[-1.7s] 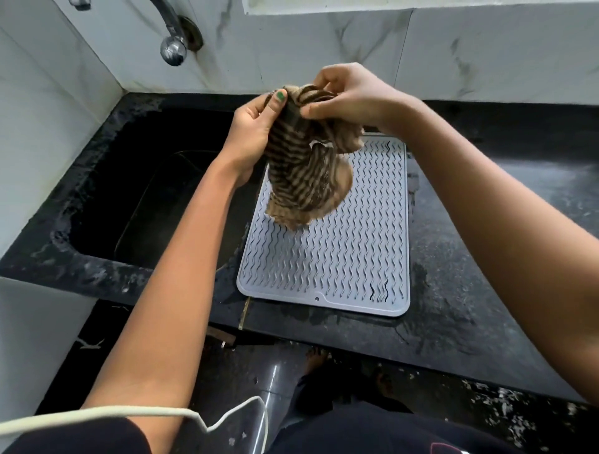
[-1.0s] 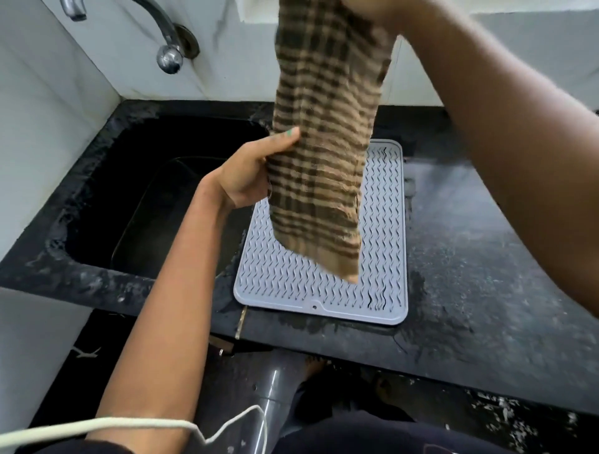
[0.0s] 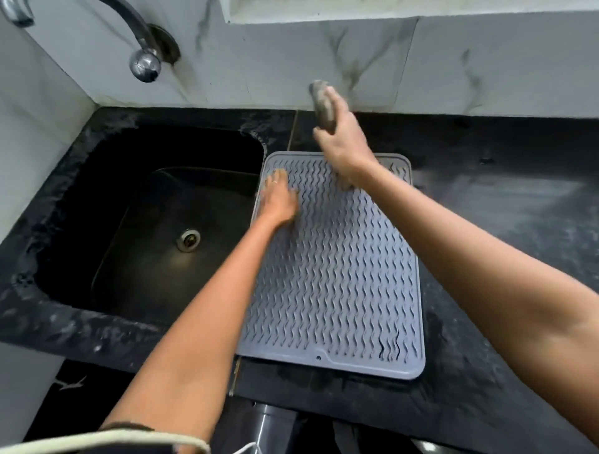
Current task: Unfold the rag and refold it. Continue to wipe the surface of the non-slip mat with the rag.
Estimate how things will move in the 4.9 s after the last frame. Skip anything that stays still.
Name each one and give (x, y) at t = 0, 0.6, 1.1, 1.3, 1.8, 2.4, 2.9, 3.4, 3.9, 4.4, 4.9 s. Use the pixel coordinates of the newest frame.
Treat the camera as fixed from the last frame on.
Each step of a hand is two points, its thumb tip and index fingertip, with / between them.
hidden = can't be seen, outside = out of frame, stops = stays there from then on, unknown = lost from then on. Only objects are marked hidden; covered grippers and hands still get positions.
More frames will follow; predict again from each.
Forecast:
brown checked rag: (325, 117) (315, 148) (357, 159) (389, 159) (383, 156) (434, 175) (433, 232) (429, 248) (446, 321) (461, 383) (352, 352)
left hand: (290, 190)/(279, 171) (296, 187)/(277, 166) (305, 187)/(278, 167) (305, 187)/(278, 168) (352, 196)/(335, 173) (365, 206)/(346, 180) (384, 239)/(378, 210) (378, 257)/(374, 229) (379, 259)/(374, 230) (375, 315)/(375, 279) (261, 307)/(273, 292)
right hand: (316, 129)/(328, 89) (305, 157)/(281, 152) (361, 160)/(337, 151) (393, 159)/(374, 147) (383, 156)/(362, 143) (431, 160)/(425, 151) (411, 225)/(413, 220) (407, 233)/(405, 224) (408, 318)/(410, 312) (414, 383)/(411, 371) (336, 321)/(324, 314)

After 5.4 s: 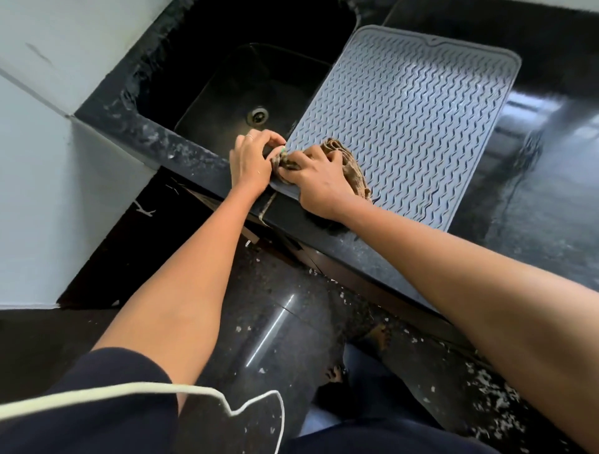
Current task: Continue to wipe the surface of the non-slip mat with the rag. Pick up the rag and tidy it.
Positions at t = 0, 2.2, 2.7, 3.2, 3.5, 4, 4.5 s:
brown checked rag: (332, 165) hidden (319, 112) (348, 82) (353, 52) (383, 33) outside

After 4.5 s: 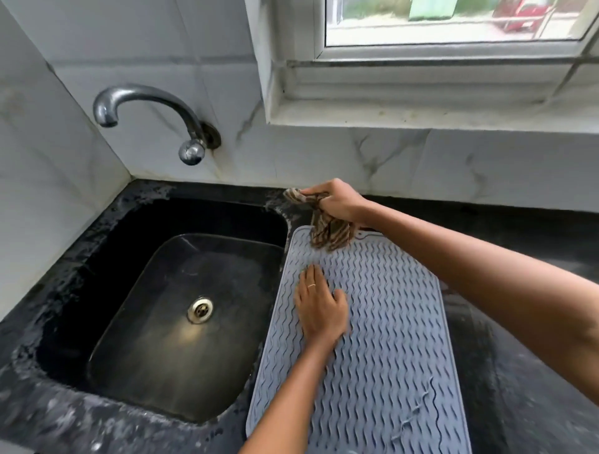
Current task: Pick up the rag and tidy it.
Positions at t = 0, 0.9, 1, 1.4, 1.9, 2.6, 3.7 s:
brown checked rag: (326, 223) (441, 122) (444, 149) (431, 153) (444, 148) (490, 193) outside
left hand: (336, 283)/(316, 264) (295, 96)/(391, 123) (378, 84)/(396, 128) (393, 103)/(394, 90) (407, 38)/(403, 56) (446, 80)/(472, 130) outside
right hand: (328, 204)/(302, 192) (467, 67)/(473, 40) (462, 72)/(458, 50) (453, 71)/(447, 57) (492, 101)/(473, 90) (525, 130)/(549, 122) outside

